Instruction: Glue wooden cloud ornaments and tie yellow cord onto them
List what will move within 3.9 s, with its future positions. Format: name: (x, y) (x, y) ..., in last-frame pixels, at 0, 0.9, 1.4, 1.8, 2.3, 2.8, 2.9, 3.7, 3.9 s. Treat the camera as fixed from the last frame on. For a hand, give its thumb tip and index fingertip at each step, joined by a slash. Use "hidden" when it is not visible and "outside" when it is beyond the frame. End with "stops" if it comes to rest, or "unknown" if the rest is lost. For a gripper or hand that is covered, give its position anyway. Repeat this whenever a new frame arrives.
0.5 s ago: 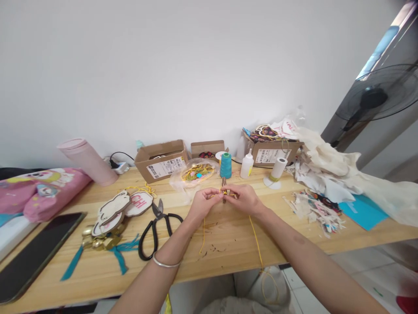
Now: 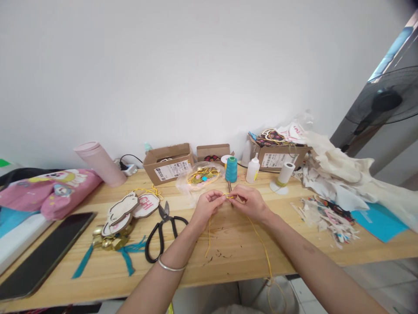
wooden cloud ornament: (230, 191) (230, 190) (233, 186) (234, 191) (236, 198) (235, 201) (234, 200) (229, 194) (227, 193)
yellow cord: (255, 229) (254, 229) (252, 228) (250, 226) (240, 229) (236, 218) (232, 216) (256, 228) (253, 231)
right hand: (231, 198)/(228, 198) (231, 198)/(228, 198) (230, 197)/(227, 195) (231, 196)/(231, 198) (264, 193)/(261, 198) (265, 200)/(275, 201) (254, 221)/(265, 221) (224, 198)/(221, 191) (224, 195)/(220, 195)

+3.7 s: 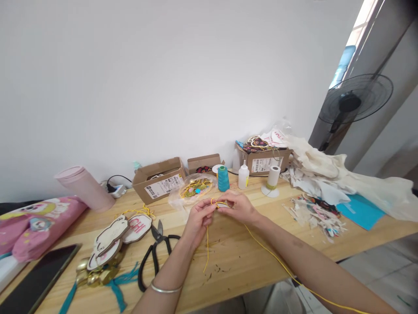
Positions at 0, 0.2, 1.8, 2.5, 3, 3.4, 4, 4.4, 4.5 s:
yellow cord: (251, 235) (249, 239) (256, 232) (255, 232) (258, 245) (255, 242) stops
left hand: (217, 206)/(215, 201) (216, 206)/(215, 201) (216, 207)/(220, 207) (218, 206)/(219, 205) (220, 206)/(221, 209) (217, 204)/(215, 204) (222, 209)/(221, 208) stops
right hand: (218, 209)/(214, 202) (218, 206)/(214, 206) (232, 187)/(228, 196) (231, 187)/(229, 198) (219, 206)/(217, 202) (221, 203)/(218, 202) stops

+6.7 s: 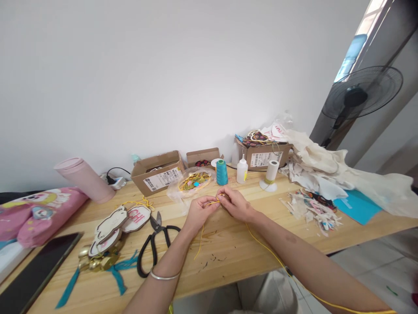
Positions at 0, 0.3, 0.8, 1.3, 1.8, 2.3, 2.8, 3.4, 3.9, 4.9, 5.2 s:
wooden cloud ornament: hidden hidden (225, 207) (224, 200) (225, 201) (221, 200) (221, 200) (221, 202) (221, 203) (224, 202) (220, 200)
right hand: (219, 197)/(217, 198) (219, 197)/(217, 198) (219, 203)/(218, 199) (218, 202)/(214, 200) (219, 201)/(217, 203) (220, 197)/(218, 202) (219, 196)/(219, 202) (220, 195)/(217, 198) (220, 194)/(217, 197) (223, 190)/(224, 196) (225, 186)/(222, 195)

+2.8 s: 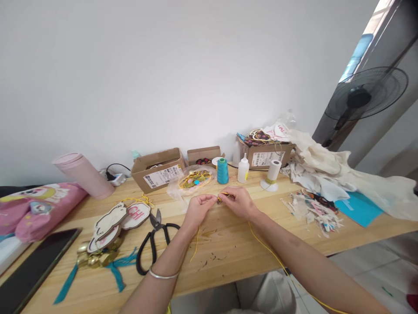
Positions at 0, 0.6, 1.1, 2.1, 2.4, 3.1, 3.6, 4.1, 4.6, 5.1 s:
wooden cloud ornament: (222, 199) (222, 200) (222, 202) (225, 201) (221, 198) (221, 195) (214, 199) (218, 200) (223, 198) (220, 198)
yellow cord: (256, 237) (255, 237) (257, 237) (256, 236) (250, 234) (260, 237) (247, 236) (246, 234) (271, 253) (270, 254)
left hand: (219, 198)/(219, 200) (219, 199)/(218, 198) (219, 199)/(219, 198) (221, 201)/(218, 202) (218, 197)/(217, 198) (217, 199)/(218, 197) (211, 192)/(210, 190) (214, 195)/(215, 192) (218, 196)/(219, 196) (214, 195)/(214, 195)
right hand: (220, 195)/(219, 200) (221, 193)/(218, 197) (221, 193)/(218, 196) (224, 189)/(225, 195) (227, 185)/(224, 193) (220, 201)/(213, 191) (218, 201)/(210, 186) (218, 198)/(211, 186) (219, 198)/(215, 195) (220, 198)/(216, 199)

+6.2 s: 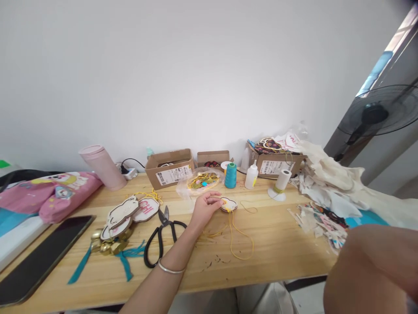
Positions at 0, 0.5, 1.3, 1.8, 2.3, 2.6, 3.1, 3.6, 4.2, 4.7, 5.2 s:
wooden cloud ornament: (229, 205) (227, 202) (225, 205) (224, 204) (226, 198) (229, 198) (229, 199) (225, 199) (228, 201) (236, 211) (233, 206)
yellow cord: (233, 230) (221, 226) (242, 235) (245, 237) (248, 234) (251, 231) (246, 233) (246, 234) (246, 236) (247, 237) (251, 237)
left hand: (227, 201)/(221, 195) (226, 202)/(222, 197) (225, 207)/(225, 205) (218, 196)/(217, 208) (223, 201)/(222, 204) (225, 199)/(223, 200) (226, 201)/(224, 204) (227, 202)/(226, 204) (227, 203)/(226, 204) (230, 205)/(229, 205) (228, 203)/(230, 204)

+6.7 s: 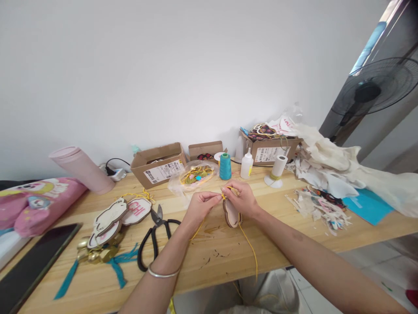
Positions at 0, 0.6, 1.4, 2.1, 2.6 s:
wooden cloud ornament: (232, 213) (234, 213) (226, 221) (225, 213) (232, 215)

